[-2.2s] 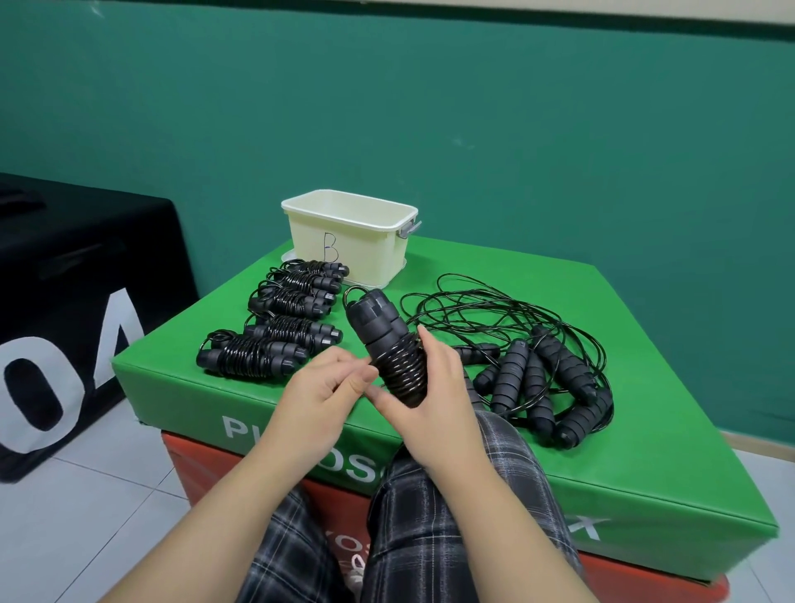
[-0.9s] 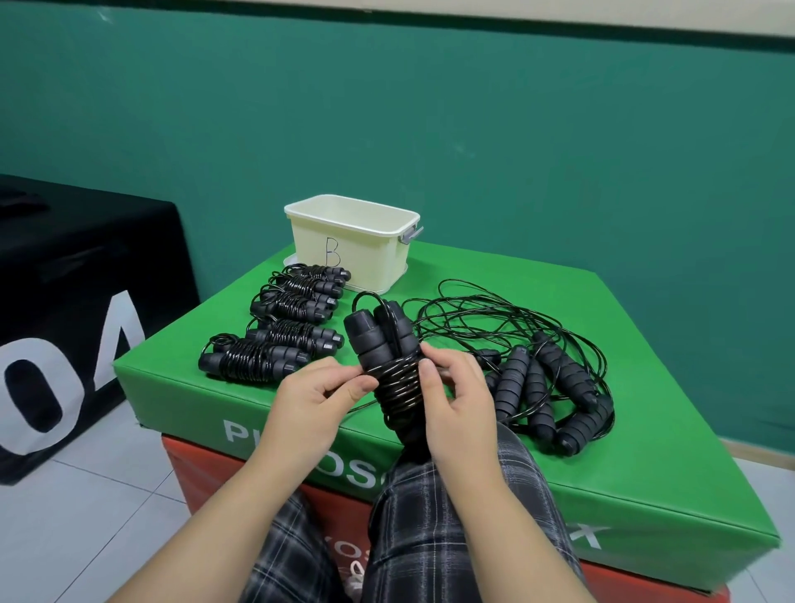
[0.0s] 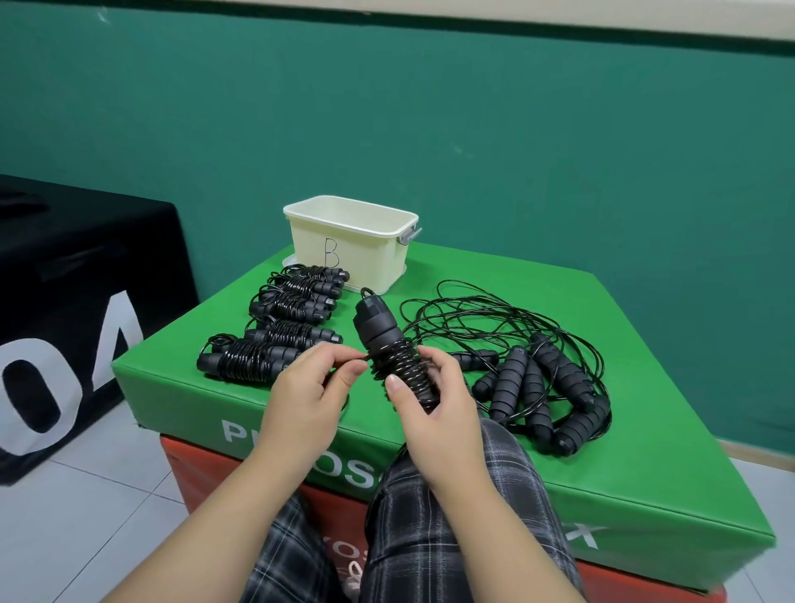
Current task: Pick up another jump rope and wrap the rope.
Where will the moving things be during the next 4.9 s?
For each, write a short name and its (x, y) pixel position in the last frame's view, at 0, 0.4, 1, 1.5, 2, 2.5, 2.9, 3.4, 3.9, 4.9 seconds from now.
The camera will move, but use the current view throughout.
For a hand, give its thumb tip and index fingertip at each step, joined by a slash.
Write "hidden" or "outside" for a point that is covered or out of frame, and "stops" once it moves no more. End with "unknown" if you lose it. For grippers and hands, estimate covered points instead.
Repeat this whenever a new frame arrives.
black jump rope with foam handles: (397, 361) (389, 365) (389, 378) (399, 365) (396, 373) (386, 384) (389, 378) (396, 378) (399, 374) (389, 392)
left hand: (361, 358)/(367, 361) (374, 360)/(352, 381) (366, 376)/(341, 414) (372, 364)/(379, 373) (380, 347)/(362, 358) (367, 359)/(344, 402) (368, 367)/(367, 380) (368, 377)/(381, 368) (374, 359)/(354, 376) (376, 367)/(364, 378)
right hand: (385, 380)/(407, 354) (400, 378)/(404, 353) (403, 368)/(399, 340) (379, 377)/(415, 338) (397, 375)/(411, 354) (399, 367)/(403, 345) (381, 381)/(403, 338) (360, 397)/(393, 352) (390, 390)/(408, 345) (350, 401)/(408, 344)

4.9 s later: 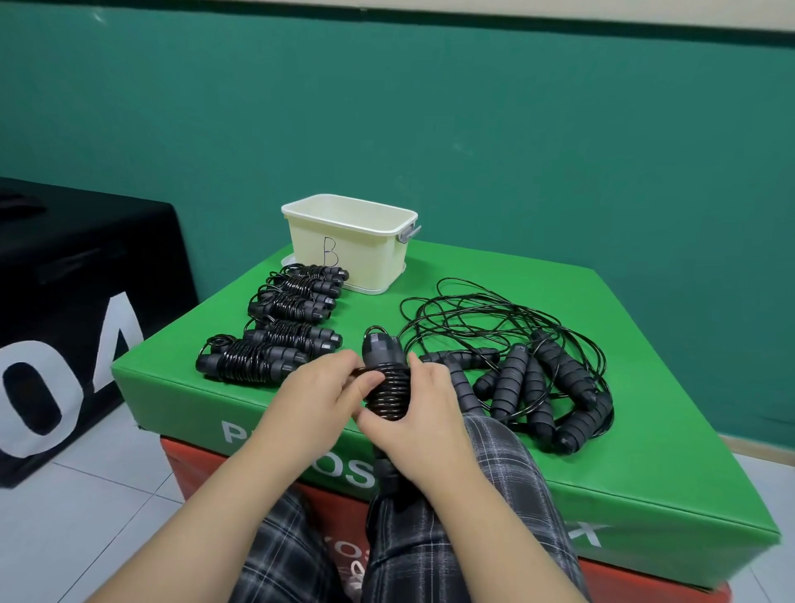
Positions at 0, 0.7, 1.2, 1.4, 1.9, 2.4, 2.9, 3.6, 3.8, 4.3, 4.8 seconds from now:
black jump rope with foam handles: (389, 392) (392, 388) (400, 399) (403, 399) (398, 405) (382, 406) (445, 444) (498, 443) (501, 452) (489, 458) (482, 460)
left hand: (375, 367)/(363, 378) (395, 349)/(378, 345) (410, 374)/(400, 350) (411, 360)/(419, 358) (420, 358)/(403, 352) (404, 359)/(389, 352) (491, 401)/(441, 418) (524, 413)/(507, 380) (518, 408)/(506, 386) (505, 403)/(503, 399) (486, 393)/(489, 393)
right hand: (350, 401)/(407, 343) (382, 384)/(392, 326) (402, 372)/(403, 323) (404, 373)/(401, 342) (436, 364)/(431, 373) (490, 356)/(465, 366) (523, 381)/(490, 373) (533, 401)/(556, 354) (537, 403)/(545, 361) (523, 398)/(532, 372) (516, 392)/(516, 371)

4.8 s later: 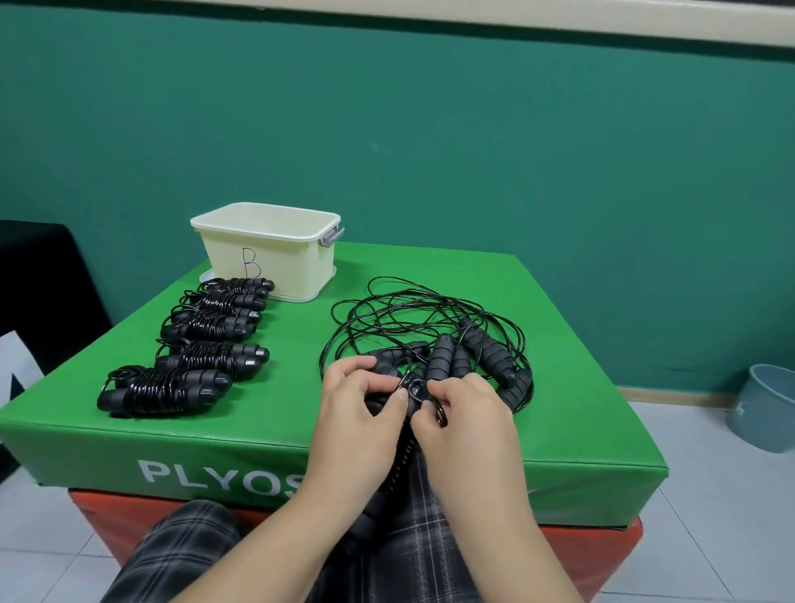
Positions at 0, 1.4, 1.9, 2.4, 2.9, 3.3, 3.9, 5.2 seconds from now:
black jump rope with foam handles: (400, 454) (391, 457) (394, 459) (386, 468) (381, 462) (376, 457) (322, 400) (320, 376)
left hand: (401, 388)/(402, 388) (401, 387)/(398, 385) (398, 386)/(403, 389) (375, 389)/(404, 374) (382, 383)/(392, 365) (362, 379)/(361, 371) (298, 339)/(292, 332) (312, 367)/(283, 409)
right hand: (426, 383)/(428, 363) (414, 395)/(404, 399) (407, 391)/(403, 373) (402, 400)/(395, 371) (408, 403)/(391, 371) (393, 392)/(406, 378) (313, 384)/(329, 353) (295, 392)/(331, 345)

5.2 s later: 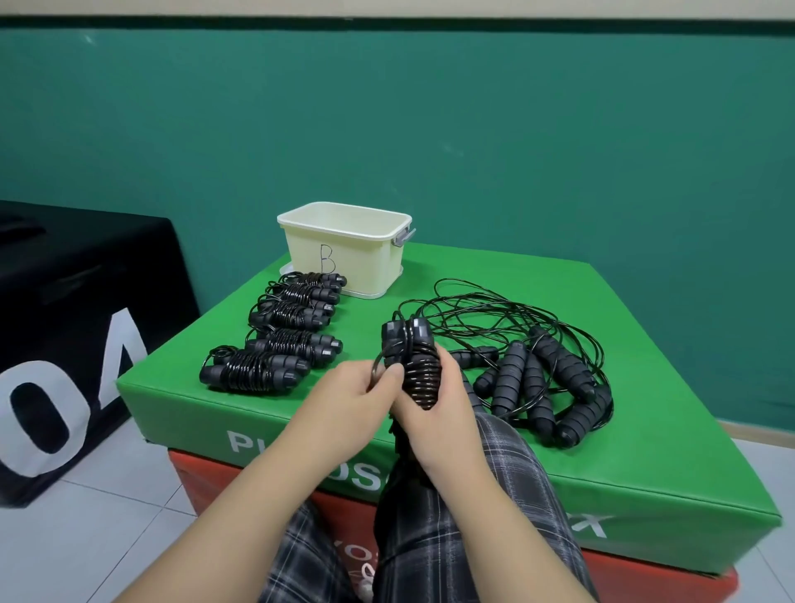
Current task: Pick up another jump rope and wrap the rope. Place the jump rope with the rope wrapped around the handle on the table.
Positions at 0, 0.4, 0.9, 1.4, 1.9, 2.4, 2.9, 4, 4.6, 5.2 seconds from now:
black jump rope with foam handles: (414, 370) (400, 374) (374, 395) (334, 340) (320, 272) stops
black jump rope with foam handles: (523, 384) (523, 384) (523, 384) (523, 384) (523, 384) (523, 384) (523, 384) (525, 396) (481, 346) (429, 315)
left hand: (399, 361)/(372, 399) (421, 375)/(378, 419) (336, 333)/(330, 393) (294, 294)/(297, 320) (288, 234)/(295, 251) (340, 267)/(329, 281) (433, 329)/(425, 332) (565, 368)/(529, 357) (485, 306)/(472, 294) (442, 265)/(409, 255)
right hand: (379, 384)/(413, 342) (370, 395)/(401, 349) (373, 394)/(415, 347) (438, 351)/(447, 337) (418, 350)/(428, 337) (423, 346)/(430, 336) (468, 346)/(475, 336) (568, 362)/(575, 347) (541, 360)/(565, 347) (408, 353)/(446, 304)

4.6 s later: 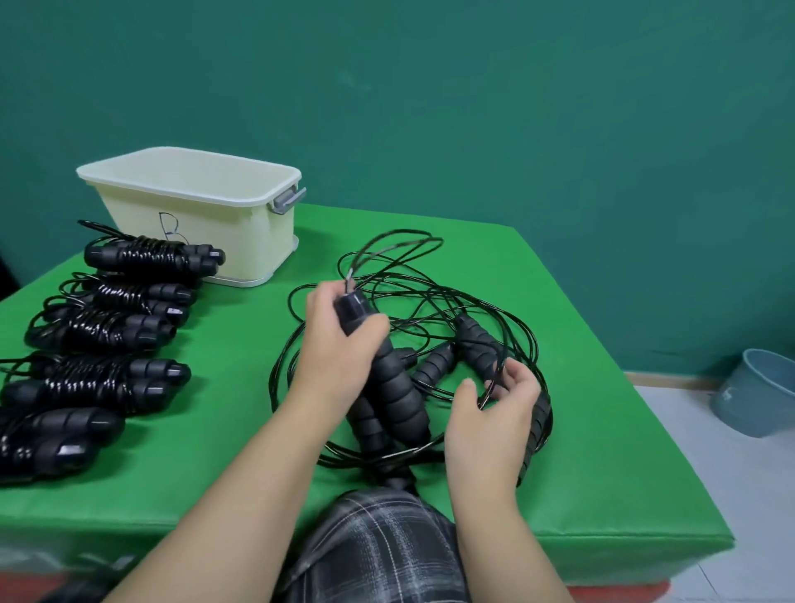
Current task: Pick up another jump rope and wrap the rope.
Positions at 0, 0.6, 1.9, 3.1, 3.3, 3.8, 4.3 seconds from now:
black jump rope with foam handles: (381, 385) (251, 386) (86, 581) (170, 547) (197, 535) (181, 568) (229, 544)
left hand: (388, 313)/(369, 295) (286, 270)/(230, 246) (139, 432)/(51, 348) (198, 518)/(193, 355) (211, 491)/(211, 370) (213, 461)/(211, 348) (276, 481)/(248, 374)
right hand: (469, 378)/(499, 356) (231, 444)/(311, 333) (434, 405)/(455, 353) outside/(213, 472) (212, 581)/(244, 476) outside/(247, 441) outside/(289, 488)

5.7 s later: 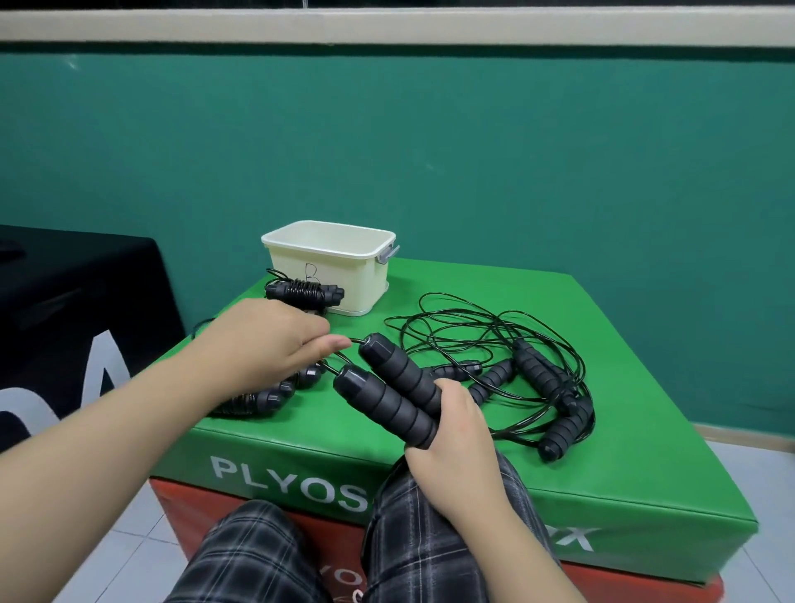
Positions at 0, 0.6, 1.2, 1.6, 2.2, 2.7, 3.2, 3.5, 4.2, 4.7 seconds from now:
black jump rope with foam handles: (395, 390) (456, 349) (432, 353) (460, 354) (469, 357) (439, 364) (379, 394) (353, 415) (367, 376) (371, 371)
left hand: (337, 340)/(292, 347) (413, 366)/(394, 386) (394, 421)/(408, 401) (368, 402)/(351, 387) (347, 368)/(344, 362) (344, 289)/(323, 318) (352, 268)/(348, 302) (380, 302)/(378, 339) (396, 418)/(382, 441) (376, 424)/(364, 452)
right hand: (418, 436)/(418, 395) (411, 379)/(439, 369) (405, 392)/(421, 376) (423, 392)/(436, 373) (423, 391)/(433, 381) (410, 399)/(416, 384) (401, 430)/(392, 384) (398, 478)/(395, 416) (395, 403)/(408, 387) (377, 416)/(395, 396)

